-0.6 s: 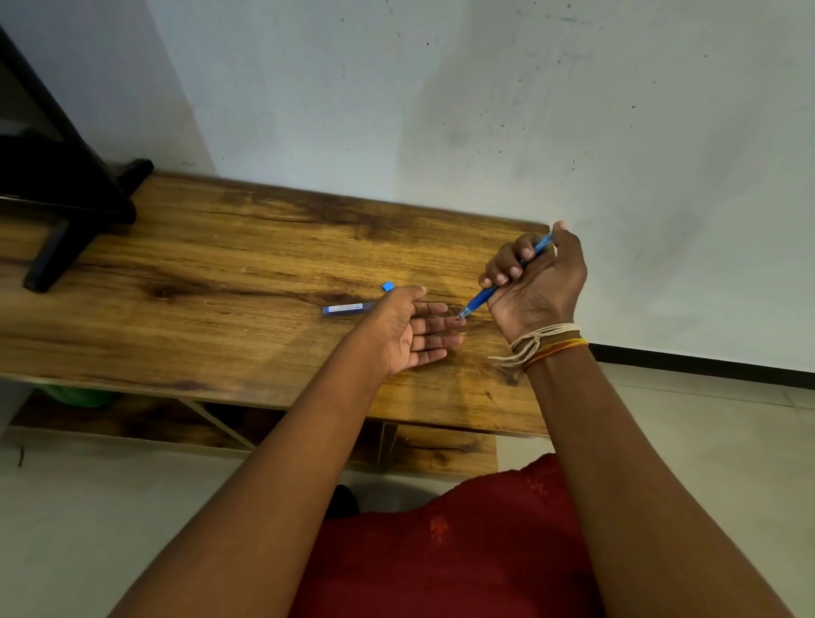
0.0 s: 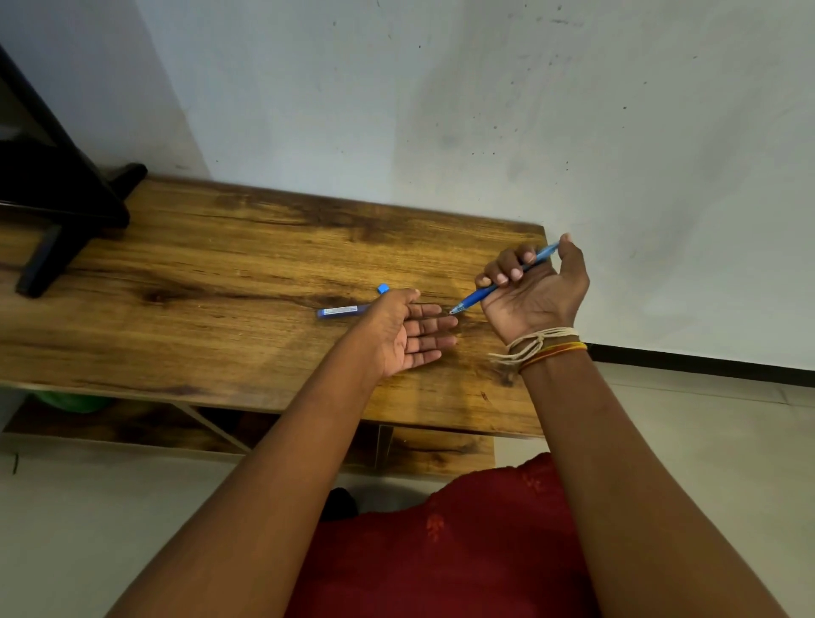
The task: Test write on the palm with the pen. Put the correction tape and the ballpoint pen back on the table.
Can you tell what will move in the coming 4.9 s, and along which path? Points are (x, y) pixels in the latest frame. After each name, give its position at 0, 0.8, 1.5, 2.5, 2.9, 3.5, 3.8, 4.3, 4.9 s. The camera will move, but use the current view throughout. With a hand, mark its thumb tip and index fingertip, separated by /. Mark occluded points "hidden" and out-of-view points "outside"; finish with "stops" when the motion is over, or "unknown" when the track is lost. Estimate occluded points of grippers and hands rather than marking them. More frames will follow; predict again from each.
blue pen: (506, 278) (491, 282) (470, 259) (455, 279) (396, 261) stops
slim translucent case with white label: (343, 311) (343, 311) (343, 311) (343, 311) (335, 308) (325, 305) (326, 295) (358, 283) (357, 282)
left hand: (419, 296)/(445, 313) (399, 278)/(437, 293) (363, 251)/(410, 257) (395, 290)/(404, 283) (357, 287)/(366, 276) (344, 310)/(344, 300) (346, 301)/(347, 302) (371, 299)/(375, 283) (371, 294)/(378, 285)
right hand: (561, 235)/(529, 262) (529, 261)/(525, 267) (502, 261)/(493, 265) (460, 296)/(472, 303) (431, 285)/(432, 286) (385, 292)/(385, 282) (393, 299)/(398, 295) (400, 274)/(408, 267) (391, 269)/(390, 263)

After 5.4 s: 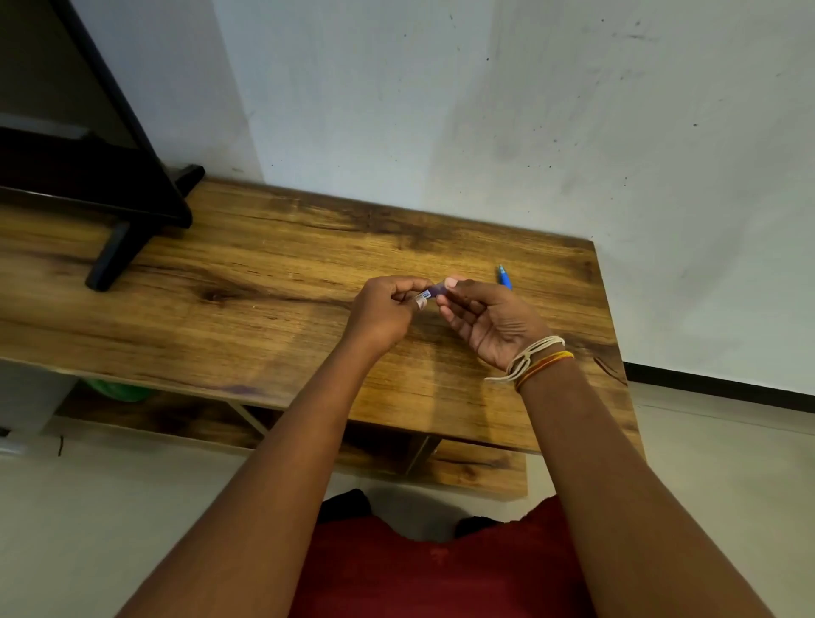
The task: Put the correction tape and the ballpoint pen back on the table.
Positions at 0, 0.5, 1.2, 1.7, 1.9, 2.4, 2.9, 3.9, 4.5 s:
blue pen: (506, 280) (506, 280) (506, 280) hidden hidden hidden hidden (519, 295) (507, 303)
slim translucent case with white label: (427, 294) (425, 294) (425, 292) (418, 292) (417, 292) (416, 296) (439, 286) (448, 298) (451, 300)
left hand: (424, 293)/(434, 279) (419, 294)/(432, 281) (417, 297)/(432, 283) (410, 295)/(421, 282) (410, 297)/(422, 283) (412, 300)/(422, 287) (429, 300)/(427, 299) (443, 310)/(436, 318) (439, 309)/(435, 318)
right hand: (446, 284)/(446, 282) (448, 274)/(444, 278) (450, 272)/(446, 271) (442, 270)/(439, 268) (441, 270)/(438, 268) (436, 275)/(431, 272) (469, 269)/(469, 262) (485, 312)/(505, 315) (480, 302)/(499, 317)

